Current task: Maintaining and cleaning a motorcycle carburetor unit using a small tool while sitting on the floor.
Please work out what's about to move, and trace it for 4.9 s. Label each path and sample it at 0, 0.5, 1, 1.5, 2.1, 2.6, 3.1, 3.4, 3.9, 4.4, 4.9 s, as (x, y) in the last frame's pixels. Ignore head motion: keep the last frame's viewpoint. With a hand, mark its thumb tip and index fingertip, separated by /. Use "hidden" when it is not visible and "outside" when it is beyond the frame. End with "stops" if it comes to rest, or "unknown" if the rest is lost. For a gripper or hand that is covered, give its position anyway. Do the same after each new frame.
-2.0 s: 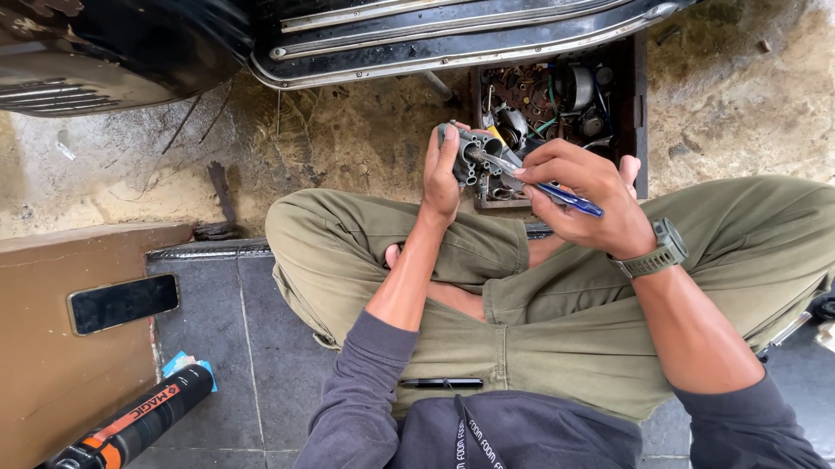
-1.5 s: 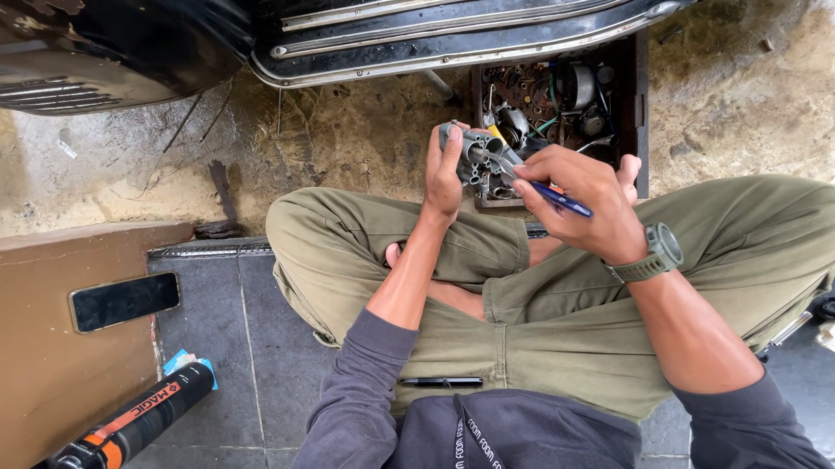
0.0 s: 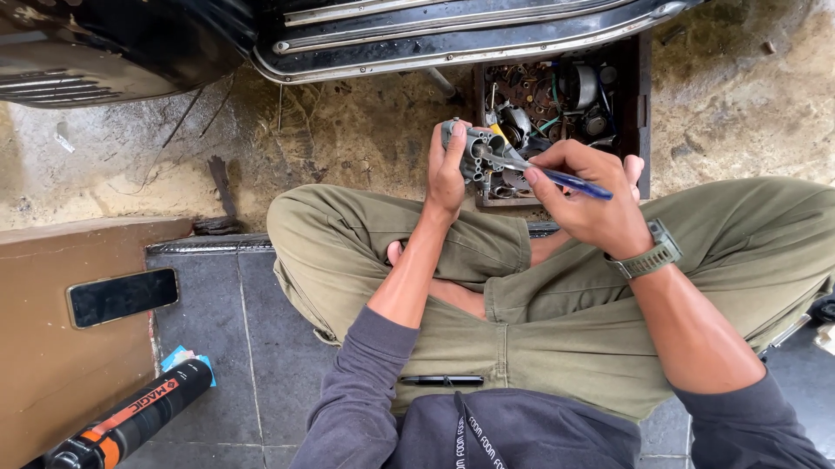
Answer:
blue-handled toothbrush: (543, 173) (543, 173) (541, 175) (540, 172) (549, 157) (534, 171) (530, 167) (530, 168) (539, 173) (542, 151) (531, 178)
left hand: (458, 126)/(471, 125) (458, 126)/(472, 124) (459, 128)/(472, 127) (459, 126)/(473, 124) (455, 129)/(461, 130) (492, 135)/(472, 129) (490, 131)/(473, 129) (490, 134)/(474, 128) (479, 128)/(467, 126) (457, 121)/(473, 130) (467, 127)/(486, 131)
right hand: (533, 171)/(536, 171) (537, 170)/(544, 172) (531, 170)/(537, 179) (533, 168)/(546, 185) (566, 165)/(566, 151) (529, 176)/(534, 171) (528, 177)/(535, 170) (528, 176)/(531, 172) (540, 192)/(532, 150) (538, 165)/(551, 148) (524, 192)/(536, 178)

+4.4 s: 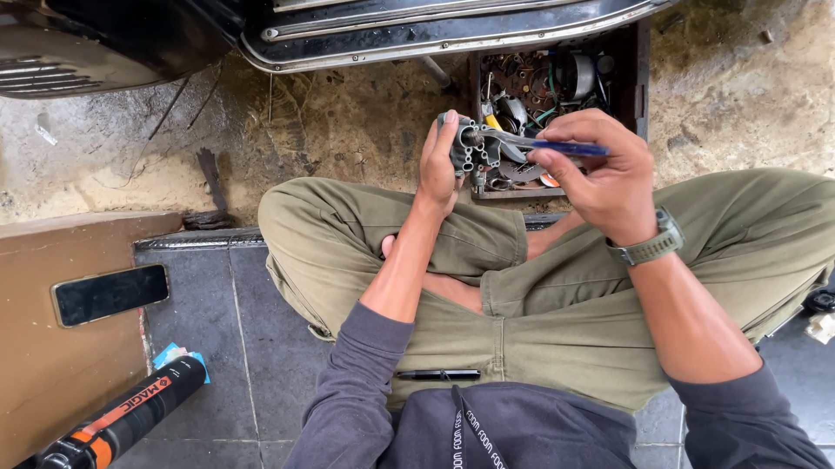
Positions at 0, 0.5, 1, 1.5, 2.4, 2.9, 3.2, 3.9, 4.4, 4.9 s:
blue-handled toothbrush: (538, 143) (527, 171) (526, 164) (524, 170) (520, 173) (522, 168) (526, 163) (529, 161) (532, 169) (540, 176)
left hand: (451, 112)/(467, 121) (462, 118)/(481, 123) (453, 116)/(472, 122) (459, 118)/(477, 124) (455, 117)/(468, 127) (461, 115)/(467, 129) (460, 115)/(468, 130) (469, 118)/(472, 134) (461, 114)/(471, 133) (459, 121)/(469, 115)
right hand: (534, 157)/(547, 140) (520, 185)/(532, 171) (523, 174)/(526, 165) (522, 178)/(522, 173) (517, 180)/(514, 178) (517, 176)/(524, 169) (521, 173)/(523, 169) (524, 171)/(533, 165) (528, 175)/(528, 175) (533, 171)/(543, 175)

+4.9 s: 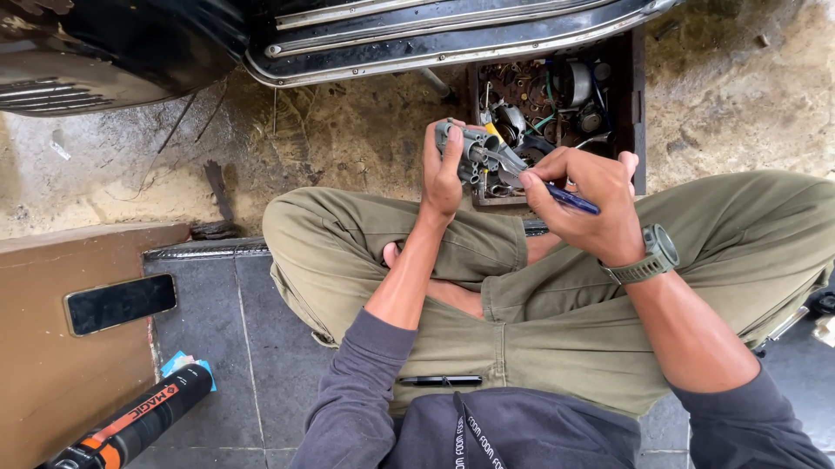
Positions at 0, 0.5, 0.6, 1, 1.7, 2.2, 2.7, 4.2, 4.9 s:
grey metal carburetor body: (470, 151) (463, 155) (451, 155) (438, 160) (447, 163) (445, 164) (463, 158) (467, 152) (461, 157)
blue-handled toothbrush: (535, 181) (514, 212) (497, 221) (484, 227) (495, 234) (493, 230) (511, 225) (520, 205) (560, 199)
left hand: (456, 130)/(466, 124) (432, 134)/(455, 127) (416, 135)/(445, 127) (402, 143)/(434, 133) (408, 148)/(436, 136) (399, 144)/(432, 135) (418, 138)/(449, 130) (416, 132)/(455, 123) (418, 131)/(466, 124)
right hand: (527, 176)/(538, 181) (511, 206)/(520, 212) (492, 225)/(501, 221) (485, 226)/(488, 229) (495, 239)/(500, 234) (497, 242)/(504, 238) (514, 236)/(521, 233) (525, 223)/(536, 215) (570, 209)/(576, 196)

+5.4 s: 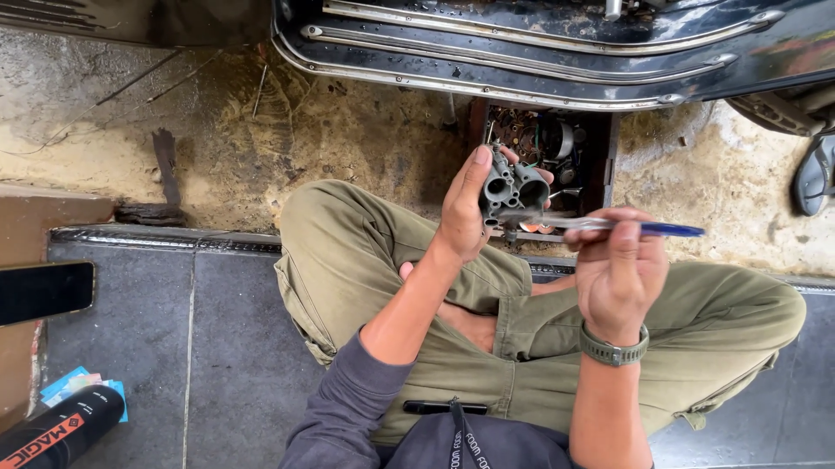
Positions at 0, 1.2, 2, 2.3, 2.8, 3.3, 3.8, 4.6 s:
grey metal carburetor body: (513, 190) (526, 215) (524, 210) (524, 208) (525, 209) (528, 209) (529, 207) (522, 213)
blue-handled toothbrush: (600, 224) (631, 203) (606, 210) (618, 206) (633, 200) (631, 193) (630, 190) (646, 203)
left hand: (479, 153)/(515, 162) (501, 172)/(531, 185) (496, 165)/(532, 177) (499, 161)/(538, 174) (498, 166)/(534, 178) (501, 169)/(533, 177) (499, 167)/(529, 178) (500, 166)/(534, 185)
right hand: (634, 224)/(613, 210) (634, 196)/(646, 187) (606, 203)/(616, 198) (623, 198)/(633, 192) (640, 193)/(648, 187) (643, 189)/(648, 183) (635, 187)/(650, 179) (649, 202)/(663, 190)

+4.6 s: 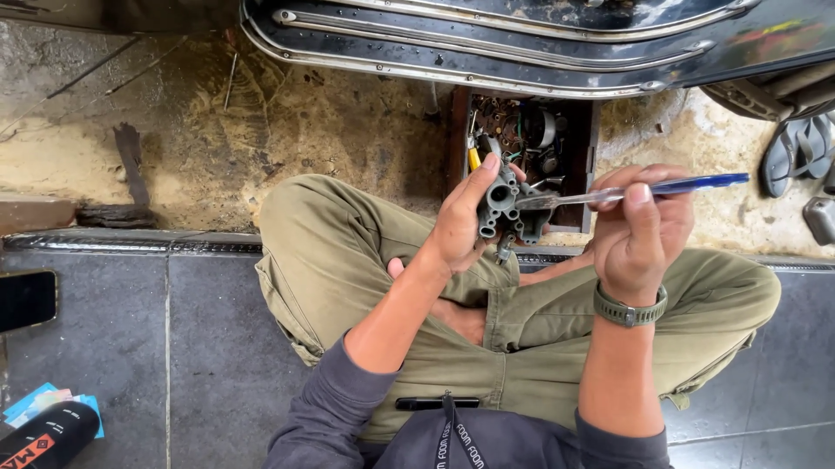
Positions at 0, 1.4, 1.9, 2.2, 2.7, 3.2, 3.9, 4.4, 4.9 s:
grey metal carburetor body: (510, 205) (507, 191) (491, 185) (487, 180) (488, 182) (470, 185) stops
blue-handled toothbrush: (630, 191) (592, 242) (579, 226) (611, 225) (569, 220) (563, 225) (547, 233) (565, 233) (553, 230)
left hand: (488, 158)/(521, 177) (493, 169)/(516, 150) (448, 154)/(483, 149) (444, 148)/(481, 142) (443, 148)/(480, 146) (423, 150)/(471, 146) (423, 153)/(475, 151) (422, 155)/(476, 153) (400, 159)/(482, 149)
right hand: (633, 190)/(646, 178) (566, 232)/(575, 235) (587, 221)/(588, 220) (638, 222)/(642, 216) (587, 216)/(590, 209) (591, 220)/(593, 211) (568, 228)/(567, 218) (594, 224)/(597, 217) (568, 228)/(573, 218)

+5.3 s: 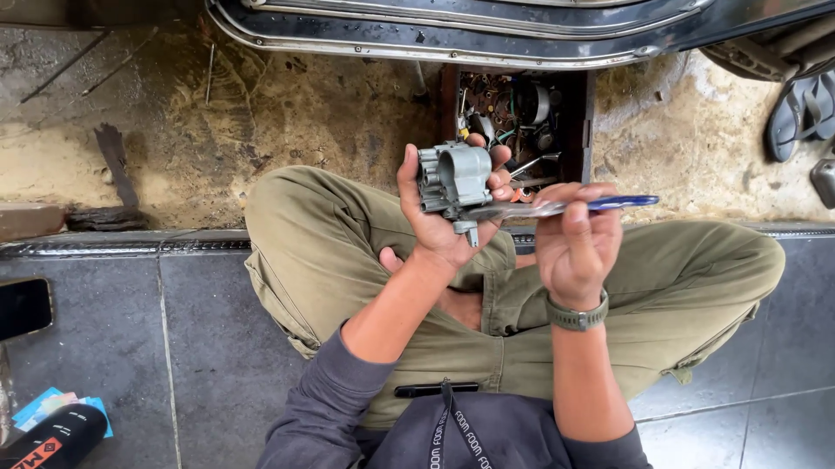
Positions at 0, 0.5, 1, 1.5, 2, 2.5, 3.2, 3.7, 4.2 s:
grey metal carburetor body: (454, 181) (457, 185) (477, 197) (497, 192) (501, 178) (476, 163) (475, 168) (470, 173) (463, 165)
blue-handled toothbrush: (558, 207) (606, 209) (580, 223) (620, 207) (602, 197) (564, 212) (563, 207) (608, 229) (598, 227)
left hand: (400, 147)/(475, 138) (418, 145)/(482, 136) (459, 145)/(524, 161) (471, 137)/(543, 167) (469, 145)/(536, 171) (438, 144)/(480, 145) (428, 148)/(478, 149) (416, 145)/(494, 158) (414, 138)/(495, 147)
right hand: (578, 206)/(585, 196) (628, 209)/(632, 201) (599, 222)/(602, 212) (637, 205)/(644, 196) (621, 198)/(624, 189) (576, 212)/(583, 206) (576, 204)/(582, 201) (623, 221)/(632, 222) (608, 220)/(620, 219)

